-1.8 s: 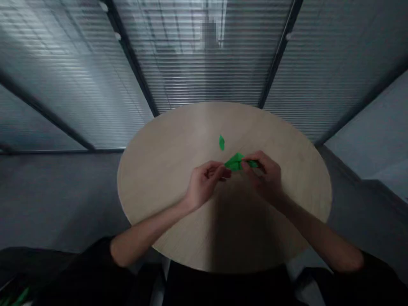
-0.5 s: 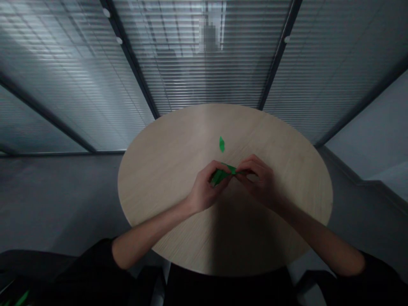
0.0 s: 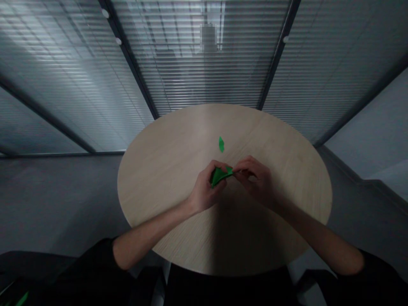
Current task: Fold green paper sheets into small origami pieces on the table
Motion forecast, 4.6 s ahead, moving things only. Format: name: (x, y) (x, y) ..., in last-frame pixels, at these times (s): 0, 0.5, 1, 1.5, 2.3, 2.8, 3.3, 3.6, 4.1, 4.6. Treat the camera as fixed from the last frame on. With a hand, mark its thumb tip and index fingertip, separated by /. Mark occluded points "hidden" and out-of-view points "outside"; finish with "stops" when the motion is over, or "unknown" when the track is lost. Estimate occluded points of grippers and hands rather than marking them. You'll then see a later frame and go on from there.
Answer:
left hand: (223, 182)/(226, 173) (228, 179)/(226, 174) (231, 181)/(229, 169) (230, 180)/(229, 175) (229, 176)/(226, 175) (225, 173)/(221, 172) stops
right hand: (234, 173)/(234, 174) (233, 174)/(232, 176) (234, 175)/(233, 177) (234, 175)/(233, 178) (233, 176)/(233, 174) (232, 173)/(233, 175) (231, 174)/(232, 176) (237, 167)/(232, 175) (231, 174)/(232, 179) (229, 177)/(229, 181)

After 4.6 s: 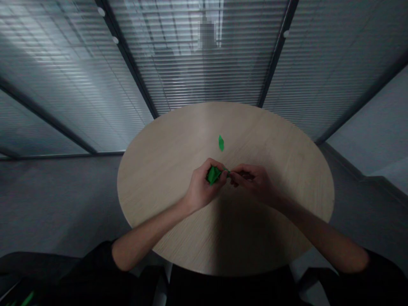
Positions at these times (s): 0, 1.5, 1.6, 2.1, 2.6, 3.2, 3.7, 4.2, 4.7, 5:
larger green folded paper: (215, 174) (218, 177) (218, 177) (220, 176) (219, 176) (225, 176) (228, 175) stops
left hand: (225, 173)/(222, 172) (224, 178)/(222, 170) (223, 178)/(222, 170) (226, 179)/(226, 169) (224, 178)/(226, 171) (225, 186)/(232, 167) (228, 188)/(236, 161) (227, 179)/(227, 167) (223, 167)/(222, 170) (228, 170)/(224, 170)
right hand: (229, 176)/(229, 180) (229, 178)/(232, 183) (229, 178)/(232, 183) (230, 176)/(227, 178) (228, 175)/(228, 178) (229, 176)/(229, 178) (229, 174)/(230, 178) (230, 171)/(229, 174) (232, 174)/(230, 159) (230, 177)/(231, 171)

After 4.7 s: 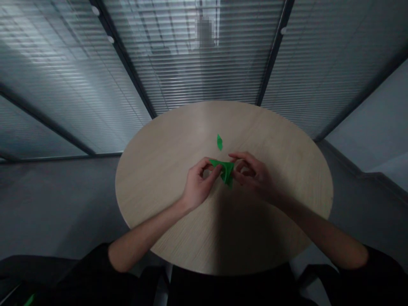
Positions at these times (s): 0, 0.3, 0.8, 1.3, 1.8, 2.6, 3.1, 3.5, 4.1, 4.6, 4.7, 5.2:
larger green folded paper: (226, 170) (227, 173) (229, 176) (230, 175) (230, 176) (228, 178) (229, 179) (229, 180) (225, 170) (221, 165) (225, 163) (229, 165)
left hand: (221, 165)/(220, 169) (226, 169)/(223, 169) (223, 168)/(222, 171) (220, 167)/(224, 171) (225, 172)/(227, 172) (223, 171)/(225, 172) (226, 172)/(224, 177) (224, 169)/(222, 177) (218, 164)/(218, 167) (215, 158)/(212, 160) (218, 161)/(215, 162) (229, 176)/(223, 159)
right hand: (230, 173)/(229, 158) (229, 176)/(229, 170) (230, 173)/(231, 171) (231, 173)/(232, 172) (232, 173)/(232, 172) (229, 175)/(231, 178) (229, 172)/(232, 179) (230, 173)/(232, 179) (228, 172)/(226, 165) (229, 177)/(229, 157) (231, 173)/(231, 160) (235, 167)/(235, 164)

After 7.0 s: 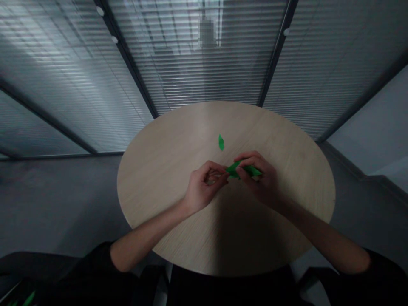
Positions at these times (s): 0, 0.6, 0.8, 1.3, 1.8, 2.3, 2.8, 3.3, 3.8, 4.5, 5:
left hand: (229, 176)/(224, 174) (235, 178)/(232, 170) (234, 176)/(233, 171) (230, 173)/(222, 175) (234, 176)/(231, 167) (234, 177)/(236, 168) stops

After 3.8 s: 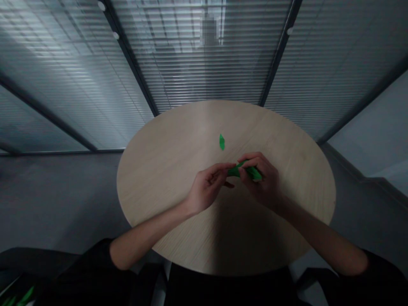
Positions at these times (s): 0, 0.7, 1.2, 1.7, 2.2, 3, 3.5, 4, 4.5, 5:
larger green folded paper: (240, 171) (240, 171) (241, 171) (241, 172) (242, 172) (243, 174) (243, 174) (234, 171) stops
left hand: (229, 171)/(236, 167) (228, 171)/(237, 168) (230, 171)/(236, 169) (234, 175)/(236, 168) (232, 174)/(236, 169) (234, 176)/(234, 173) (235, 179)/(234, 173) (230, 172)/(226, 169) stops
right hand: (239, 170)/(241, 170) (239, 170)/(241, 171) (240, 170)/(241, 172) (239, 171)/(241, 171) (240, 170)/(242, 171) (238, 172)/(241, 173) (238, 173)/(241, 170) (235, 177)/(237, 171) (236, 181)/(234, 170) (238, 170)/(233, 165)

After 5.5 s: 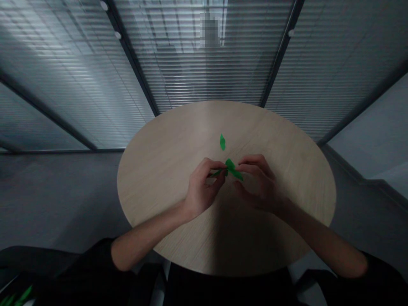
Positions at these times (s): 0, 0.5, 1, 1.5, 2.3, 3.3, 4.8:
left hand: (224, 173)/(226, 169) (227, 176)/(229, 171) (232, 175)/(230, 170) (232, 177)/(230, 175) (231, 174)/(226, 169) (229, 171)/(227, 167) (228, 173)/(226, 171)

